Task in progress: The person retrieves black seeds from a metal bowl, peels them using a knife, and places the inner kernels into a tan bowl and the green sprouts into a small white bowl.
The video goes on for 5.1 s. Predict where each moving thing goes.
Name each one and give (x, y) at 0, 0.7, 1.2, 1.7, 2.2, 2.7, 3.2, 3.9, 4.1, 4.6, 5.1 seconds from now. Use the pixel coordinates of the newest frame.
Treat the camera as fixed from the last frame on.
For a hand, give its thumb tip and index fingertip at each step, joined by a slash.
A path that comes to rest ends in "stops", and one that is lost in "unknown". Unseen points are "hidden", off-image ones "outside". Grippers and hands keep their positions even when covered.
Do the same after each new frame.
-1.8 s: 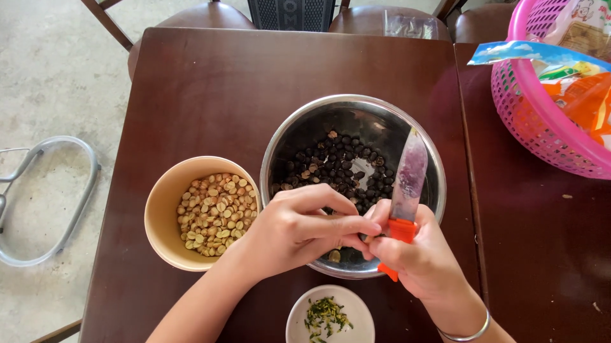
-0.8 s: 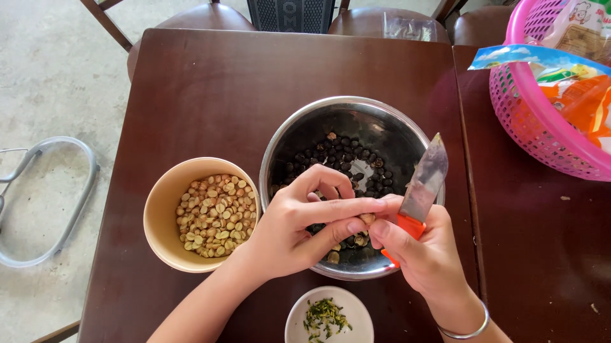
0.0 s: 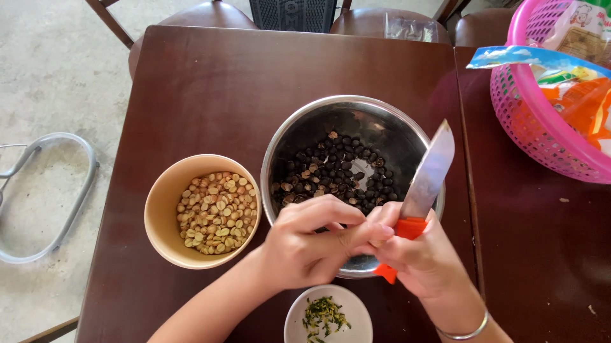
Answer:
knife with orange handle: (419, 200) (416, 189) (422, 199) (421, 199) (418, 202) (425, 199) (426, 198) (441, 202) (444, 204) (428, 200) (432, 199)
pale lotus seed kernel: (372, 235) (367, 219) (370, 229) (368, 223) (367, 226) (378, 235) (374, 213) (381, 240) (382, 241) (372, 226) (368, 232)
left hand: (360, 242)/(385, 225) (351, 230)/(366, 208) (357, 237)/(367, 222) (358, 236)/(369, 214) (358, 235)/(368, 214) (371, 244)/(380, 224) (369, 226)/(376, 201) (356, 234)/(385, 227) (360, 236)/(387, 230) (364, 237)/(372, 215) (360, 245)/(371, 220)
right hand: (383, 248)/(386, 238) (382, 219)/(376, 209) (378, 237)/(376, 224) (382, 232)/(373, 220) (378, 237)/(372, 224) (382, 240)/(384, 235) (385, 221)/(373, 210) (388, 247)/(392, 237) (389, 247)/(396, 240) (385, 233)/(375, 220) (379, 238)/(376, 220)

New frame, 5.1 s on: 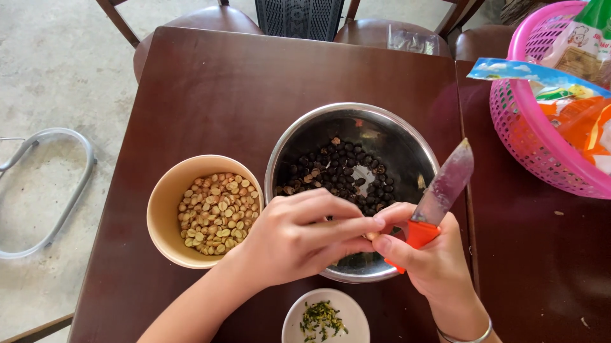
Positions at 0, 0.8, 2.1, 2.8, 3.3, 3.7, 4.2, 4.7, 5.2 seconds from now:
knife with orange handle: (435, 203) (453, 208) (428, 196) (438, 208) (380, 278) (369, 299) (376, 294) (362, 301) (361, 301)
pale lotus seed kernel: (372, 234) (376, 227) (375, 212) (367, 210) (348, 267) (345, 285) (338, 275) (340, 279) (345, 284)
left hand: (365, 247)/(378, 222) (370, 238)/(379, 219) (348, 215)/(376, 198) (359, 220)/(367, 198) (340, 276)/(350, 254) (339, 295)/(345, 271) (332, 283)/(337, 261) (334, 286)/(340, 264) (337, 288)/(340, 266)
right hand: (381, 241)/(379, 223) (393, 230)/(386, 220) (377, 222)/(380, 205) (383, 233)/(396, 226) (404, 286)/(367, 256) (382, 315)/(365, 279) (388, 311)/(368, 268) (376, 316)/(362, 277) (374, 315)/(358, 274)

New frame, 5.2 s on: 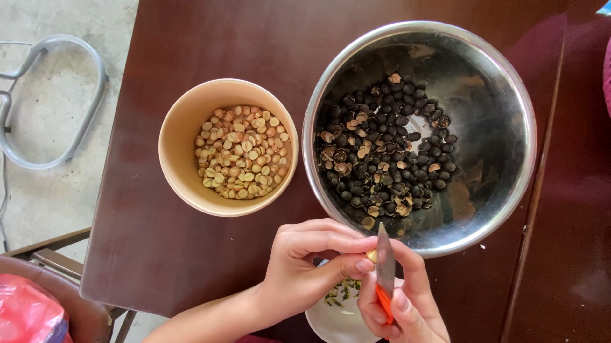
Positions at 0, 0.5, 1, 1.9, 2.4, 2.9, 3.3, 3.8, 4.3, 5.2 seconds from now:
knife with orange handle: (385, 273) (386, 275) (383, 274) (373, 298) (377, 278) (382, 265) (374, 276) (382, 271) (384, 264) (399, 271)
pale lotus seed kernel: (372, 256) (374, 258) (373, 260) (374, 280) (375, 264) (378, 257) (373, 265) (376, 265) (375, 257) (381, 258)
left hand: (367, 264)/(373, 240) (367, 267)/(373, 245) (364, 262)/(374, 246) (360, 275)/(359, 273) (363, 263)/(360, 259) (366, 262)/(364, 249) (361, 272)/(364, 257) (367, 265)/(360, 258) (366, 261)/(363, 251) (364, 266)/(370, 245)
right hand: (399, 291)/(383, 244) (400, 293)/(387, 245) (395, 296)/(377, 249) (375, 320)/(391, 274) (380, 307)/(388, 258) (387, 298)/(392, 250) (384, 306)/(389, 257) (389, 301)/(389, 255) (398, 292)/(385, 252) (413, 292)/(387, 242)

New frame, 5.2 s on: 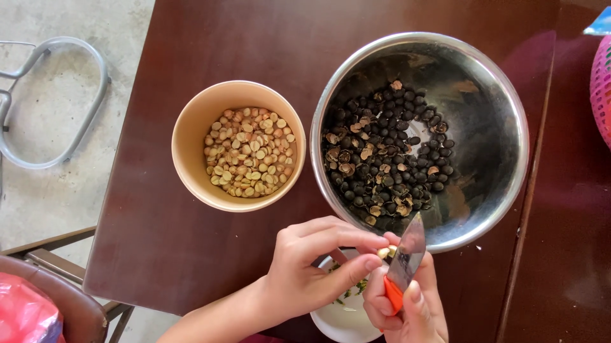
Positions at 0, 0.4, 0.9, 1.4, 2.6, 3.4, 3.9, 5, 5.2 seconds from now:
knife with orange handle: (402, 267) (461, 253) (476, 266) (470, 269) (431, 290) (422, 295) (422, 299) (437, 300) (447, 289)
pale lotus seed kernel: (387, 252) (393, 256) (397, 262) (394, 261) (370, 279) (390, 263) (384, 264) (388, 268) (390, 280)
left hand: (374, 257)/(379, 237) (376, 257)/(387, 246) (382, 264)/(388, 254) (380, 262)/(388, 251) (321, 238)/(339, 225) (378, 263)/(386, 252) (374, 255)/(385, 256) (376, 268)/(382, 265) (377, 278)/(388, 268)
right hand: (417, 285)/(389, 240) (403, 278)/(428, 222) (394, 274)/(439, 230) (390, 271)/(435, 231) (376, 286)/(395, 249) (390, 257)/(398, 246) (380, 261)/(399, 250) (388, 275)/(402, 260) (392, 283)/(397, 266)

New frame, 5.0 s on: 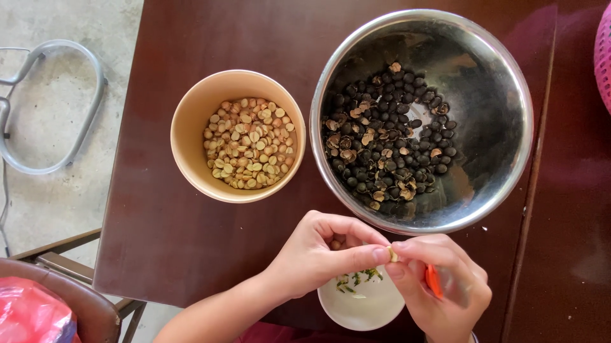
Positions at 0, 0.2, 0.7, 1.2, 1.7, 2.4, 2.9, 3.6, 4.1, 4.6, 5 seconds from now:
knife with orange handle: (443, 283) (452, 272) (452, 263) (412, 263) (416, 265) (442, 263) (443, 277) (433, 237) (425, 246) (437, 243) (403, 255)
pale lotus seed kernel: (392, 254) (394, 266) (372, 238) (378, 246) (379, 249) (364, 259) (366, 250) (336, 223) (359, 240) (381, 256) (357, 236)
left hand: (380, 255)/(386, 252) (381, 265)/(392, 254) (370, 248)/(384, 235) (375, 256)/(388, 238) (378, 261)/(389, 244) (350, 265)/(361, 255) (355, 250)/(356, 240) (338, 235)/(354, 190) (379, 269)/(405, 239) (384, 270)/(392, 241) (358, 249)/(358, 227)
right hand: (392, 261)/(406, 246) (397, 269)/(401, 252) (450, 278)/(460, 258) (423, 269)/(434, 256) (429, 267)/(434, 260) (424, 274)/(412, 257) (451, 288)/(437, 273) (420, 253)/(417, 232) (383, 258)/(395, 229) (397, 254)/(408, 234) (418, 256)/(421, 235)

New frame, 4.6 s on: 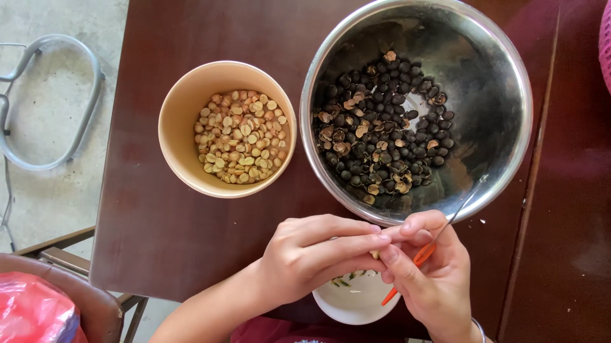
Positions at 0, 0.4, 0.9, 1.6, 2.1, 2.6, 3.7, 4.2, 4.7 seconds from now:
knife with orange handle: (435, 240) (399, 253) (391, 246) (398, 253) (396, 278) (422, 271) (510, 196) (498, 191) (499, 187)
pale lotus seed kernel: (375, 253) (351, 233) (347, 233) (356, 248) hidden hidden hidden hidden hidden
left hand: (378, 268)/(384, 239) (352, 246)/(351, 224) (348, 244)/(349, 222) (351, 250)/(346, 241) (344, 249)/(345, 243) (285, 157)/(282, 131) (381, 164)/(373, 164) (394, 180)/(401, 171) (388, 56)/(404, 56)
right hand: (393, 251)/(405, 230) (415, 253)/(418, 231) (407, 246)/(412, 232) (413, 255)/(405, 235) (419, 294)/(402, 274) (442, 285)/(436, 269) (519, 211)/(512, 191) (504, 203)/(497, 185) (506, 202)/(498, 183)

